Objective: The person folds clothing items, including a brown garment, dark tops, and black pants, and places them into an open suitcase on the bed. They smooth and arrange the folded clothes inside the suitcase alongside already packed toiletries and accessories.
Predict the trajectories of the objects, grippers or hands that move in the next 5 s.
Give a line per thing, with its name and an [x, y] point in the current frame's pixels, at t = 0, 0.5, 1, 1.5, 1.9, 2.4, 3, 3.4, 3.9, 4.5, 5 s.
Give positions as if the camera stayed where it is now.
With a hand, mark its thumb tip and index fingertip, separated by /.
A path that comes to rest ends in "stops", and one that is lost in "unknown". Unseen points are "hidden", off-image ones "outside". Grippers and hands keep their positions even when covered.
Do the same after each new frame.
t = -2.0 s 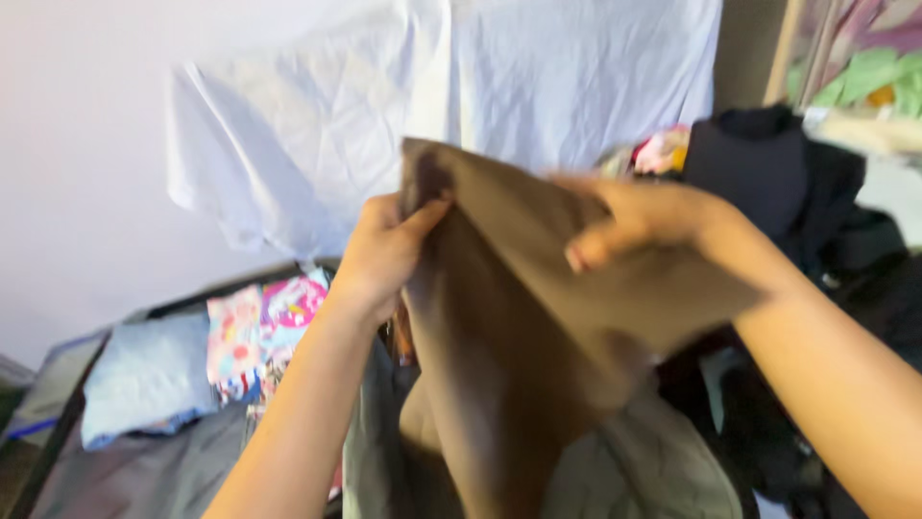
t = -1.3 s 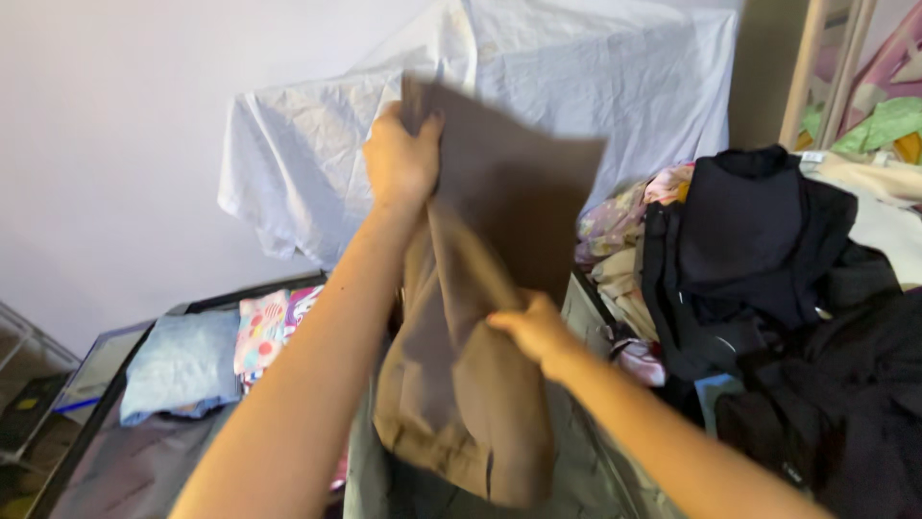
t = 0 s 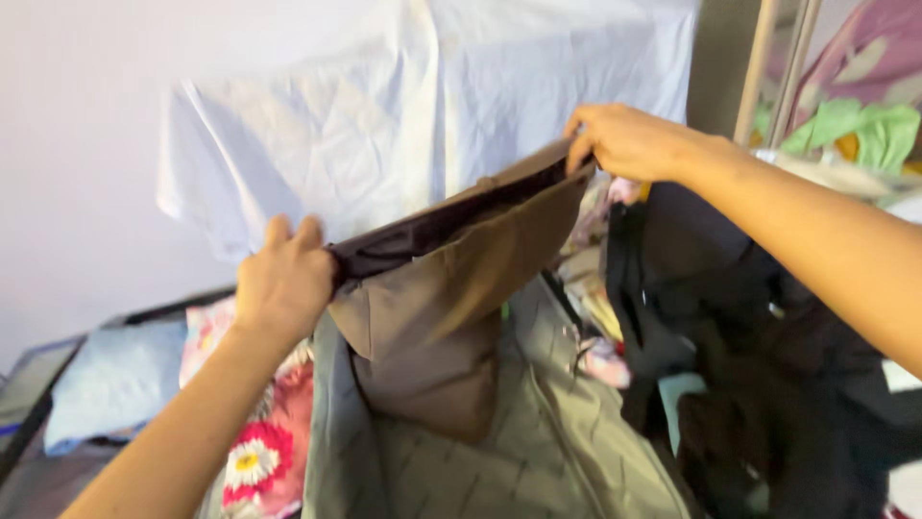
brown trousers: [439, 296] [447, 267] [476, 293] [431, 284] [438, 234] [557, 168] [442, 231] [430, 296] [439, 354] [443, 360] [443, 303]
left hand: [326, 277]/[325, 281] [330, 249]/[320, 252] [470, 269]/[460, 254] [300, 208]/[262, 171] [291, 134]/[279, 87] outside [348, 23]/outside [286, 283]/[318, 209] [352, 276]/[381, 269] [362, 254]/[358, 246] [309, 197]/[317, 187]
right hand: [603, 151]/[571, 166] [574, 113]/[589, 97] [501, 174]/[534, 157] [591, 215]/[573, 189] [623, 64]/outside outside [499, 109]/[479, 102] [537, 269]/[520, 235] [523, 266]/[503, 260] [538, 241]/[519, 218] [548, 136]/[545, 61]

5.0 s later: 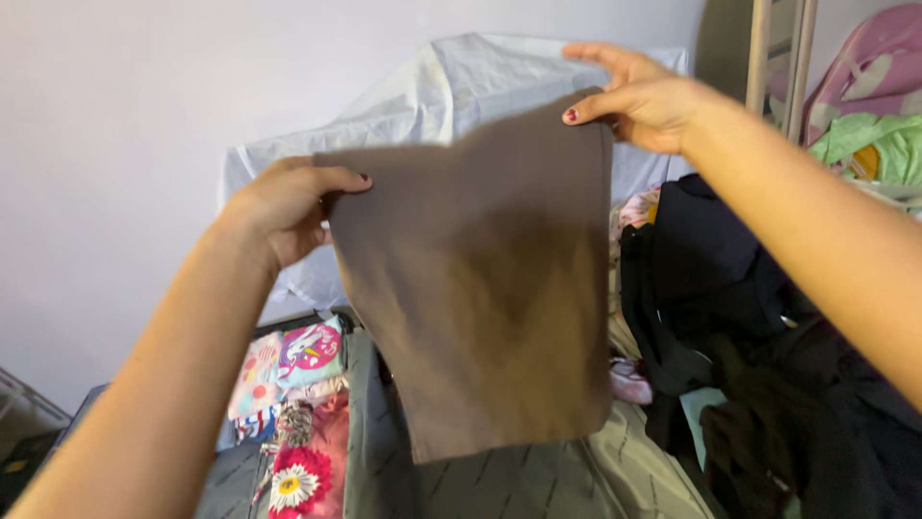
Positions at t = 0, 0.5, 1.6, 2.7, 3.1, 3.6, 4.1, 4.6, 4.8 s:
brown trousers: [487, 281] [497, 302] [500, 236] [527, 436] [528, 448] [535, 463] [535, 487] [521, 518] [509, 486]
left hand: [360, 179]/[365, 174] [396, 221]/[402, 201] [381, 207]/[364, 179] [506, 518]/[524, 468] [493, 506]/[497, 497] [526, 428]/[515, 412] [535, 455]/[508, 441] [504, 483]/[513, 483] [487, 461]/[492, 454]
right hand: [579, 112]/[569, 47] [582, 169]/[566, 89] [581, 156]/[580, 128] [601, 457]/[606, 411] [596, 504]/[568, 476] [545, 451]/[540, 408] [540, 467]/[541, 426] [535, 459]/[538, 407] [538, 422]/[556, 378]

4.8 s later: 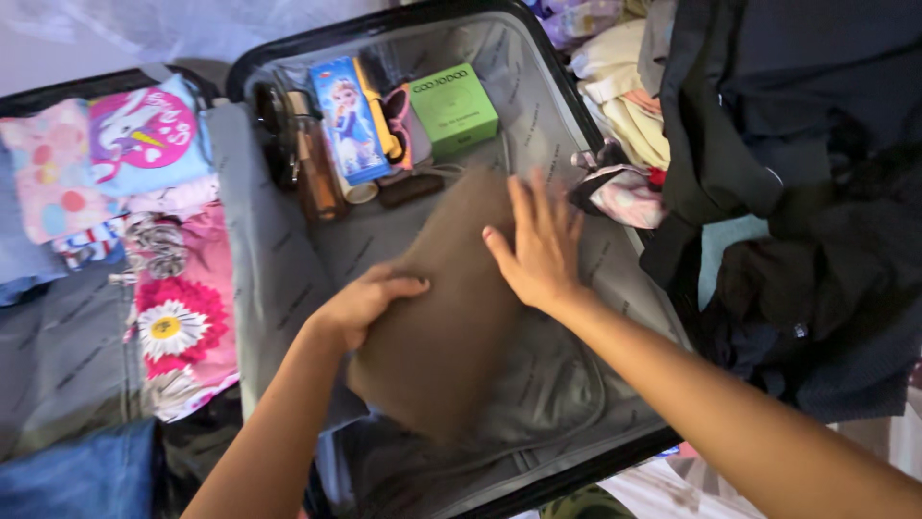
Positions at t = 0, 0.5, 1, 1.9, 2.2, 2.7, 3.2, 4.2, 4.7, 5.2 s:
brown trousers: [449, 306] [457, 260] [456, 261] [230, 282] outside [153, 280] [114, 312] [68, 341] stops
black shorts: [821, 55] [821, 55] [821, 55] [821, 55] [821, 55] [821, 55] [821, 55] [821, 55] outside hidden
left hand: [424, 284]/[430, 270] [426, 269]/[424, 264] [422, 273]/[420, 266] [248, 211]/[281, 204] outside [205, 291]/[212, 283] [200, 275]/[154, 223] [348, 82]/[319, 33] outside [345, 38]/outside
right hand: [489, 235]/[519, 181] [473, 273]/[502, 243] [473, 277]/[499, 249] [318, 261]/[326, 223] [125, 252]/[158, 202] [212, 356]/[234, 260] [195, 363]/[192, 272] [332, 205]/[311, 152] [768, 12]/outside outside

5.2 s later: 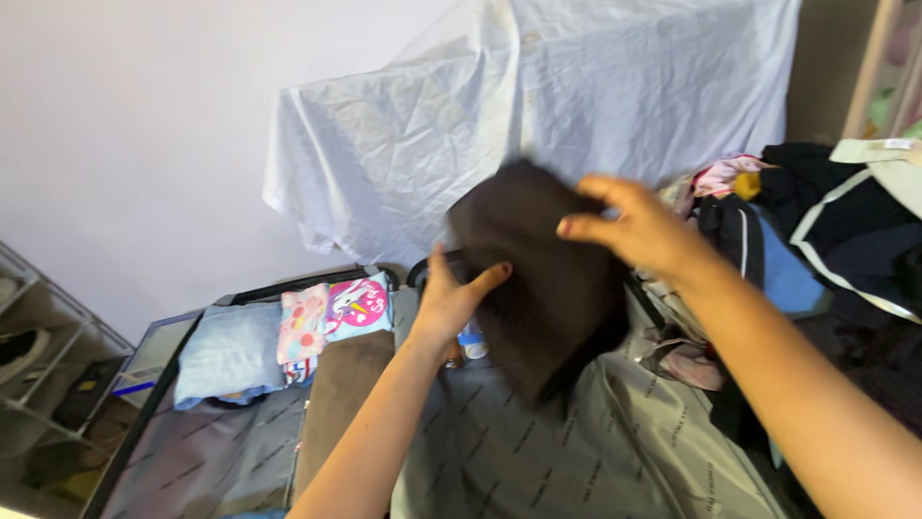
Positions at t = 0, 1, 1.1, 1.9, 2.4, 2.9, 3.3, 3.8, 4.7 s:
black shorts: [540, 281] [546, 437] [544, 438] [510, 429] [513, 423] [525, 385] [501, 393] [553, 371] [527, 375]
left hand: [503, 271]/[457, 246] [487, 426]/[498, 407] [487, 432]/[496, 415] [466, 372]/[473, 368] [453, 343]/[467, 348] [441, 334]/[465, 333] [465, 298]/[477, 276] [517, 438]/[508, 394] [466, 364]/[476, 357]
right hand: [560, 229]/[560, 212] [609, 404]/[612, 384] [608, 422]/[626, 392] [539, 462]/[565, 462] [582, 443]/[575, 404] [614, 403]/[587, 347] [533, 371]/[539, 318] [550, 252]/[539, 245] [576, 325]/[554, 337]

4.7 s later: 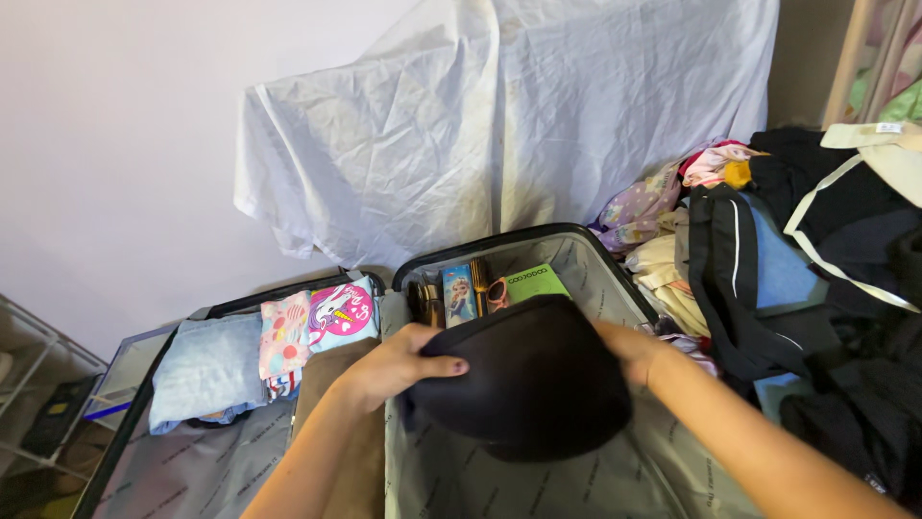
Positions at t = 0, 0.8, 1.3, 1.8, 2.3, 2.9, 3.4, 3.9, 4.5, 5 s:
black shorts: [521, 378] [540, 379] [446, 378] [568, 393] [506, 370] [507, 379] [478, 369] [427, 366] [446, 406] [488, 365]
left hand: [458, 371]/[468, 362] [494, 392]/[511, 365] [402, 270]/[423, 268] [412, 281]/[432, 272] [503, 310]/[500, 269] [444, 313]/[448, 286] [428, 300]/[429, 288] [382, 252]/[399, 236] [331, 275]/[357, 276] [343, 309]/[374, 306]
right hand: [568, 322]/[547, 335] [549, 268]/[541, 280] [559, 367]/[561, 352] [537, 292]/[518, 298] [492, 288]/[475, 259] [529, 287]/[511, 280] [510, 315]/[507, 292] [486, 362]/[443, 319] [531, 372]/[495, 348] [555, 277]/[559, 252]

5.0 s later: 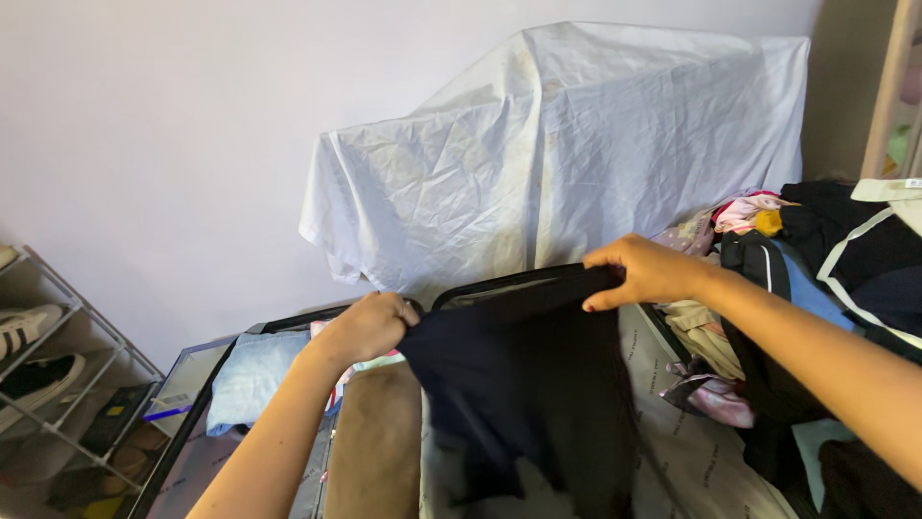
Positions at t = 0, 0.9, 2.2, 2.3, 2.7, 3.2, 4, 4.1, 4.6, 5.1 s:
black shorts: [526, 392] [542, 432] [523, 423] [520, 422] [483, 405] [444, 449] [383, 451] [380, 454] [387, 456] [392, 459]
left hand: [395, 331]/[422, 330] [462, 369]/[456, 365] [481, 346]/[486, 350] [494, 366]/[501, 357] [463, 344]/[470, 354] [385, 382]/[387, 367] [367, 481]/[367, 438] [372, 473]/[372, 432] [411, 463]/[409, 431] [450, 355]/[458, 352]
right hand: [591, 312]/[595, 290] [579, 359]/[572, 346] [544, 328]/[528, 325] [535, 325]/[524, 315] [501, 351]/[499, 301] [463, 401]/[453, 393] [399, 493]/[416, 415] [391, 493]/[403, 414] outside/[372, 459] [475, 457]/[474, 435]

